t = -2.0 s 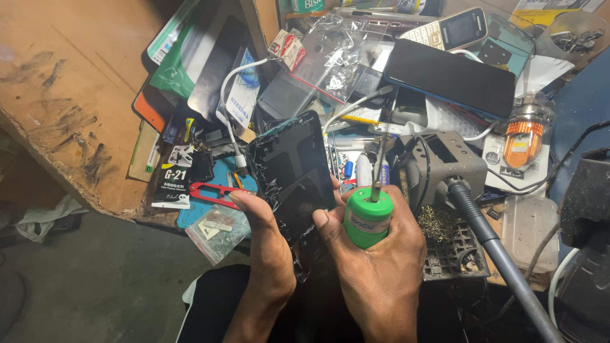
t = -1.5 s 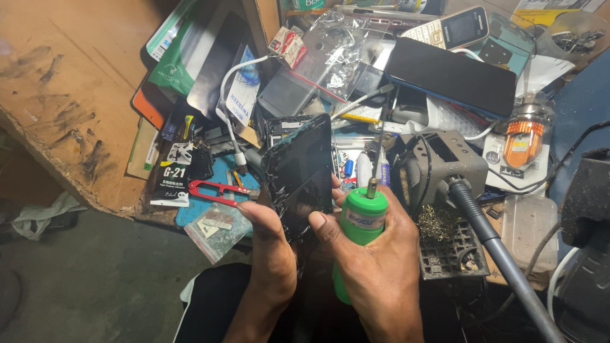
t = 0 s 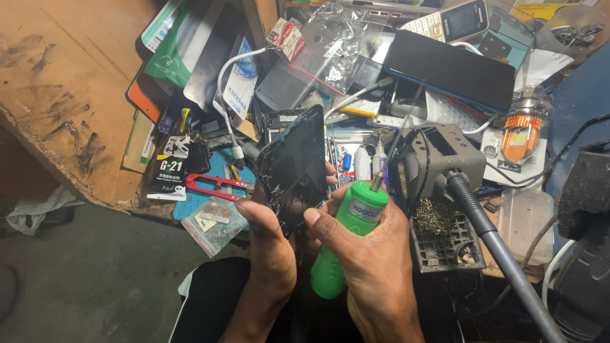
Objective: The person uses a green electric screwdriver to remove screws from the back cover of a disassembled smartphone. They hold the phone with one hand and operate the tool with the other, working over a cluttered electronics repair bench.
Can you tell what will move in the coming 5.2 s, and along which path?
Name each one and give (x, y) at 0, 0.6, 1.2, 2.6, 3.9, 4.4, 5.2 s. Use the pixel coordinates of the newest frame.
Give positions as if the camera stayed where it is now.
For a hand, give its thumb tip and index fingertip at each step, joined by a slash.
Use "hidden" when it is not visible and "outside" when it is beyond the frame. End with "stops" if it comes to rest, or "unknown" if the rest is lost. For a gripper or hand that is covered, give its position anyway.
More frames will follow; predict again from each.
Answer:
green electric screwdriver: (351, 233) (354, 234) (332, 229) (358, 224) (387, 220) (372, 213) (375, 218)
black phone back cover: (294, 183) (287, 182) (288, 197) (302, 218) (304, 221) (232, 184) (259, 193)
black film sheet: (301, 195) (299, 203) (290, 213) (302, 220) (324, 201) (313, 197) (315, 177)
left hand: (235, 207)/(318, 170) (228, 181)/(318, 175) (240, 158)/(261, 155) (289, 169)/(323, 174) (268, 167)/(326, 182) (169, 154)/(257, 146) (210, 150)/(280, 155)
right hand: (310, 215)/(331, 194) (326, 213)/(345, 195) (292, 235)/(309, 204) (318, 208)/(336, 199) (341, 203)/(370, 191) (321, 201)/(347, 195) (331, 198)/(347, 190)

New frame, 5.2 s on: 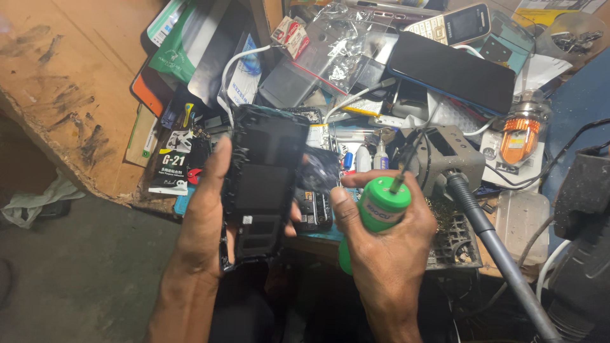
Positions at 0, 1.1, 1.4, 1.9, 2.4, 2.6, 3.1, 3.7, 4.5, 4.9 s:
green electric screwdriver: (377, 213) (365, 218) (347, 229) (343, 235) (348, 235) (351, 231) (347, 232) (336, 282) (347, 291) (344, 291)
black phone back cover: (263, 187) (248, 172) (243, 167) (240, 152) (247, 123) (249, 120) (239, 134) (248, 139) (248, 141) (233, 138)
black film sheet: (319, 171) (539, 38) stops
left hand: (216, 142)/(284, 149) (186, 145)/(262, 127) (183, 153)/(251, 123) (179, 153)/(238, 109) (217, 143)/(235, 117) (240, 142)/(254, 132) (222, 144)/(237, 127) (232, 150)/(253, 131) (234, 151)/(258, 131) (218, 149)/(245, 131)
right hand: (334, 193)/(351, 186) (324, 200)/(365, 141) (346, 188)/(350, 174) (333, 203)/(335, 170) (339, 203)/(334, 166) (346, 204)/(344, 166) (345, 199)/(343, 156) (342, 255)/(323, 216) (352, 258)/(326, 230) (340, 257)/(325, 229)

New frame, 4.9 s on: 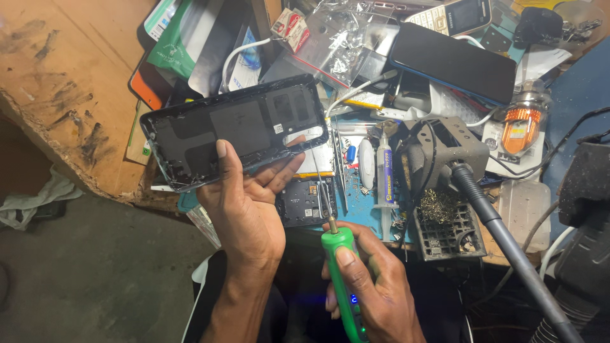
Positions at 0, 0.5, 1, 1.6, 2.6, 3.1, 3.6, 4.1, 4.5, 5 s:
black phone back cover: (234, 131) (236, 132) (235, 134) (238, 134) (240, 133) (247, 134) (249, 132) (251, 132) (261, 133) (271, 131)
left hand: (219, 143)/(246, 125) (222, 143)/(245, 128) (224, 144)/(242, 127) (224, 146)/(247, 127) (223, 147)/(246, 126) (235, 147)/(255, 127) (234, 150)/(253, 132) (237, 148)/(259, 132) (220, 154)/(264, 127) (231, 157)/(280, 128)
right hand: (343, 250)/(326, 224) (343, 249)/(330, 223) (351, 246)/(336, 220) (335, 252)/(327, 226) (340, 254)/(330, 225) (334, 258)/(325, 227) (333, 257)/(326, 226) (320, 266)/(314, 233) (330, 261)/(323, 228) (322, 271)/(317, 235)

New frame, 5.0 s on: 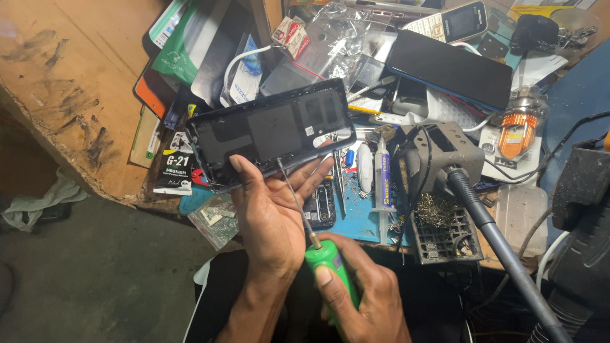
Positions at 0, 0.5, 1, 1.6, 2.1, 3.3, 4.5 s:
green electric screwdriver: (335, 284) (339, 282) (334, 283) (332, 283) (345, 284) (327, 288) (323, 300)
black phone back cover: (271, 133) (266, 129) (267, 127) (266, 126) (258, 136) (316, 161) (251, 116)
left hand: (232, 159)/(279, 131) (230, 160)/(278, 125) (230, 158)/(283, 123) (228, 155)/(282, 120) (238, 144)/(208, 126) (286, 157)/(296, 159) (204, 104)/(223, 96)
right hand: (321, 271)/(317, 236) (325, 266)/(319, 235) (318, 273)/(314, 236) (317, 274)/(313, 238) (337, 266)/(333, 231) (317, 268)/(312, 235) (327, 290)/(302, 259)

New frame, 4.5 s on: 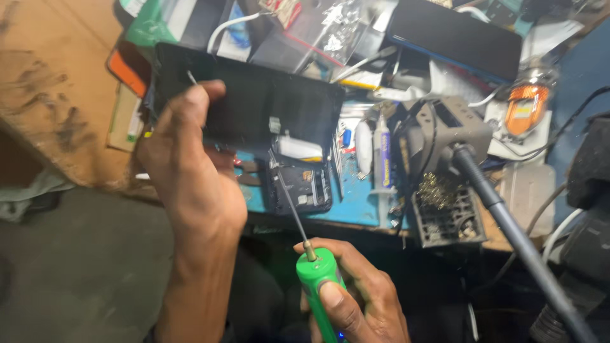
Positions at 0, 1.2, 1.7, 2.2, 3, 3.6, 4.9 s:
green electric screwdriver: (326, 297) (367, 276) (359, 244) (359, 187) (378, 190) (363, 211) (363, 222)
black phone back cover: (248, 107) (347, 172) (341, 161) (334, 116) (357, 108) (292, 122) (321, 97)
left hand: (196, 94)/(217, 86) (277, 158)/(302, 187) (282, 166)/(254, 118) (263, 138)/(255, 108) (207, 125)/(223, 106) (234, 128)/(232, 111) (255, 97)/(269, 69)
right hand: (330, 288)/(304, 255) (375, 267)/(366, 207) (339, 247)/(364, 185) (341, 177)/(359, 119) (375, 173)/(383, 122) (360, 184)/(354, 146) (370, 195)/(349, 169)

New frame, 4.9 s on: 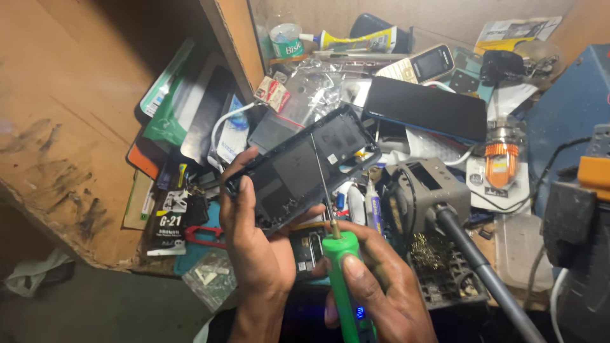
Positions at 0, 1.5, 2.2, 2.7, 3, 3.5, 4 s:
green electric screwdriver: (350, 286) (339, 276) (334, 270) (343, 277) (341, 281) (340, 279) (335, 278)
black phone back cover: (300, 170) (293, 138) (300, 112) (303, 123) (311, 130) (317, 128) (309, 126)
left hand: (240, 178)/(253, 149) (232, 139)/(260, 114) (244, 106)/(275, 88) (250, 112)/(281, 97) (247, 114)/(281, 104) (249, 116)/(276, 96) (245, 118)/(275, 104)
right hand: (352, 261)/(335, 230) (333, 250)/(321, 230) (328, 251)/(328, 237) (339, 266)/(342, 251) (335, 270)/(338, 259) (334, 268)/(338, 254) (327, 267)/(331, 252)

